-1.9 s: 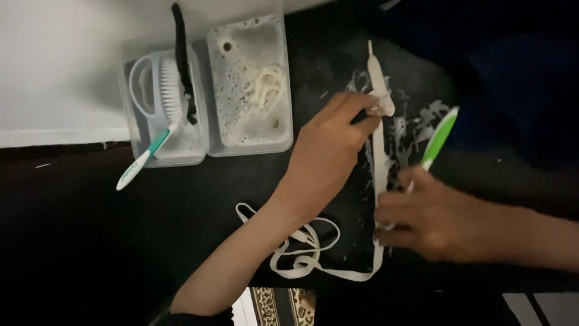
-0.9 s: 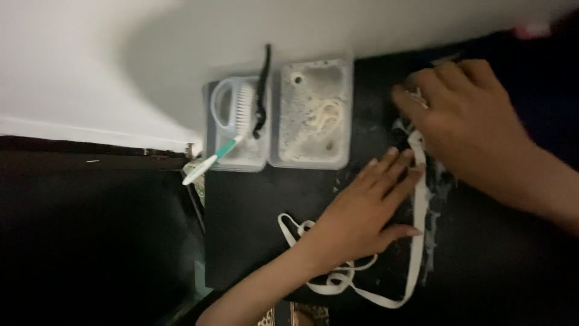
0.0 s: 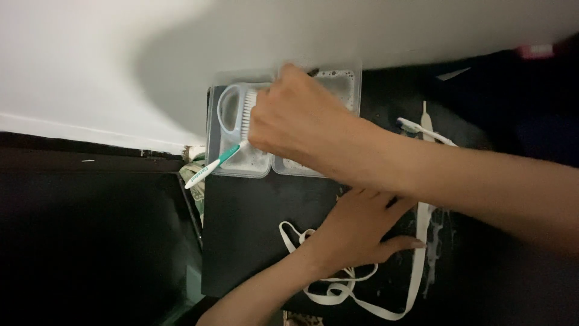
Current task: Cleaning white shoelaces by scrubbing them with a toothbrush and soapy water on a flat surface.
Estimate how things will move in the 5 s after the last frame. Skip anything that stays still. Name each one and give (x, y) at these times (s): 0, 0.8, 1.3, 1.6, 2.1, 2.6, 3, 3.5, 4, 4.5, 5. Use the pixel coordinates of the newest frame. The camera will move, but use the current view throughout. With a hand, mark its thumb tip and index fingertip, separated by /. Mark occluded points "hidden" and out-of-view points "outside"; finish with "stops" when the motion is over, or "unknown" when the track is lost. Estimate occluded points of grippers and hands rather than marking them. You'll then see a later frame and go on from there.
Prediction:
black handled brush: (309, 73) (470, 191) (465, 223) (466, 212) (476, 194) (463, 213) (427, 240) (429, 242) (427, 249) (447, 221) (442, 214)
left hand: (421, 243)/(421, 192) (440, 272)/(435, 176) (435, 279)/(432, 169) (434, 281)/(430, 169) stops
right hand: (276, 107)/(290, 137) (441, 204)/(453, 182) (445, 244)/(447, 227) (449, 226)/(454, 215) (477, 231)/(447, 210) (457, 231)/(463, 218) (467, 228)/(459, 223) (483, 230)/(444, 217) (480, 231)/(450, 214) (469, 226)/(463, 198) (474, 229)/(453, 210)

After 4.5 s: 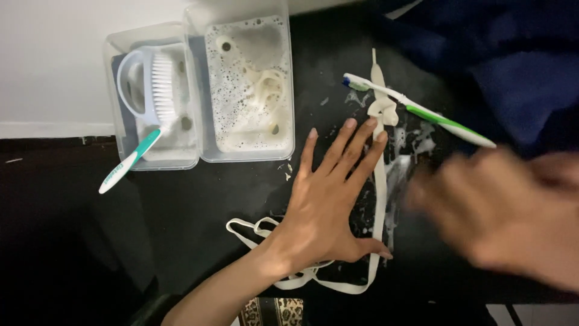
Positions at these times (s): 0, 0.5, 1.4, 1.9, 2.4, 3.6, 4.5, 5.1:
black handled brush: (405, 189) (402, 179) (392, 208) (394, 208) (474, 162) (492, 162) (342, 133) (387, 104)
white shoelace: (377, 232) (376, 229) (377, 232) (381, 233) (388, 231) (390, 229) (385, 235) (383, 238)
left hand: (394, 253)/(385, 134) (392, 252)/(382, 132) (394, 256)/(383, 135) (394, 253)/(387, 136) (396, 255)/(393, 149) (399, 249)/(392, 139) (392, 262)/(384, 148) (392, 259)/(385, 147)
right hand: (429, 191)/(422, 161) (435, 191)/(413, 174) (439, 208)/(406, 194) (440, 206)/(405, 194) (425, 164)/(451, 150) (497, 167)/(487, 148) (400, 142)/(360, 113) (401, 82)/(365, 65)

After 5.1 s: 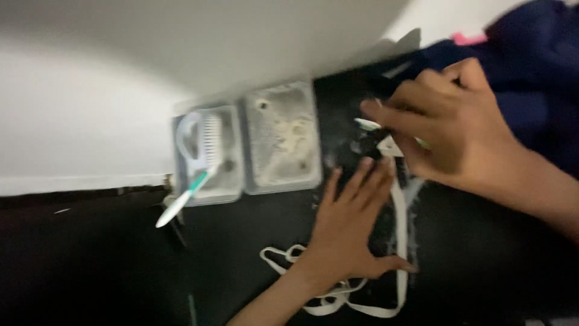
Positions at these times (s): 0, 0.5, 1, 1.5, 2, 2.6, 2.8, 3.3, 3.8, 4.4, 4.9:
black handled brush: (389, 136) (426, 228) (432, 185) (402, 237) (429, 166) (411, 209) (401, 241) (416, 169) (398, 200) (401, 174) (410, 158)
white shoelace: (402, 249) (401, 253) (400, 254) (401, 259) (399, 258) (396, 257) (395, 260) (395, 254) stops
left hand: (412, 268)/(393, 172) (420, 275)/(393, 164) (416, 284)/(389, 164) (414, 285)/(388, 166) (413, 287)/(385, 169) (411, 288)/(384, 168) (409, 286)/(383, 169) stops
right hand: (398, 120)/(369, 110) (415, 234)/(424, 217) (419, 199)/(427, 174) (414, 242)/(412, 226) (408, 187)/(414, 161) (434, 222)/(430, 203) (426, 243)/(417, 221) (430, 188)/(408, 182) (417, 203)/(409, 181) (410, 182)/(413, 157) (413, 179)/(424, 155)

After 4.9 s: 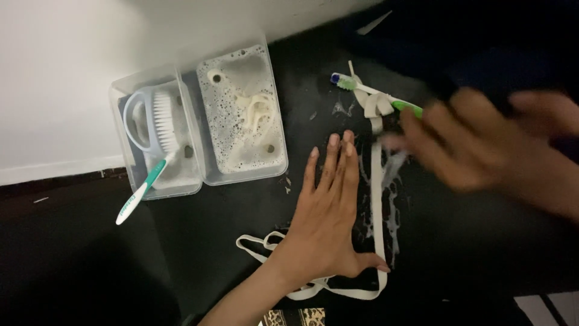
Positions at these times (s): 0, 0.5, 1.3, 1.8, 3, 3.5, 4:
black handled brush: (393, 130) (412, 121) (463, 187) (448, 184) (446, 179) (445, 178) (445, 174)
white shoelace: (379, 240) (378, 239) (378, 240) (379, 245) (369, 224) (375, 231) (371, 235)
left hand: (392, 266)/(356, 146) (395, 267)/(355, 145) (358, 193)/(389, 185) (358, 165)/(369, 157) (352, 193)/(372, 167) (369, 225)/(378, 172) (376, 261)/(382, 174)
right hand: (396, 155)/(409, 126) (411, 150)/(427, 111) (455, 185)/(468, 166) (445, 189)/(454, 164) (448, 191)/(447, 162) stops

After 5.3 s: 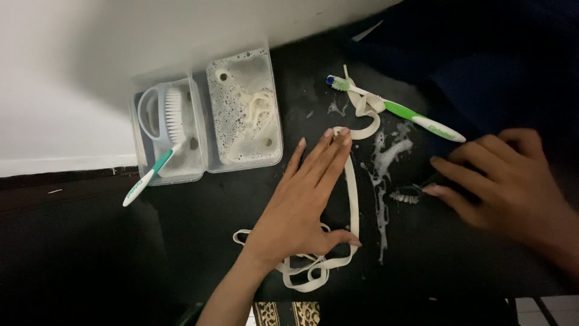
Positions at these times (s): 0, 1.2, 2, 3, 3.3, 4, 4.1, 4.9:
black handled brush: (434, 179) (387, 244) (380, 224) (409, 163) (393, 191) (380, 239) (394, 182) (391, 181)
white shoelace: (355, 225) (373, 228) (371, 240) (372, 231) (371, 231) (371, 229) (370, 232) (368, 233)
left hand: (363, 244)/(350, 141) (370, 280)/(386, 164) (370, 284)/(381, 161) (370, 279)/(369, 156) (371, 279)/(371, 157) (375, 277)/(372, 160) (371, 282)/(372, 159) (370, 282)/(372, 162)
right hand: (436, 195)/(436, 164) (430, 271)/(404, 245) (429, 216)/(405, 210) (441, 190)/(414, 172) (423, 210)/(406, 185) (414, 255)/(407, 237) (437, 210)/(420, 194) (429, 211)/(402, 198)

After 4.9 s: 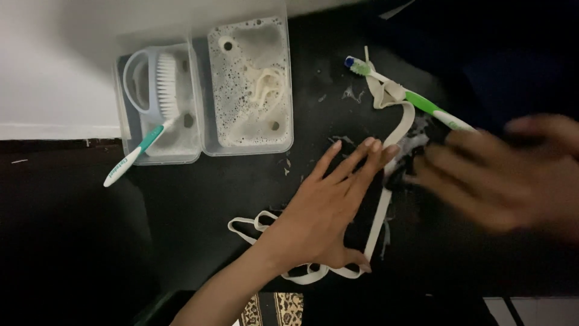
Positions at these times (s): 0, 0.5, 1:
black handled brush: (404, 175) (380, 248) (419, 164)
right hand: (441, 209)/(415, 195) (418, 267)/(406, 246) (461, 179)/(439, 161)

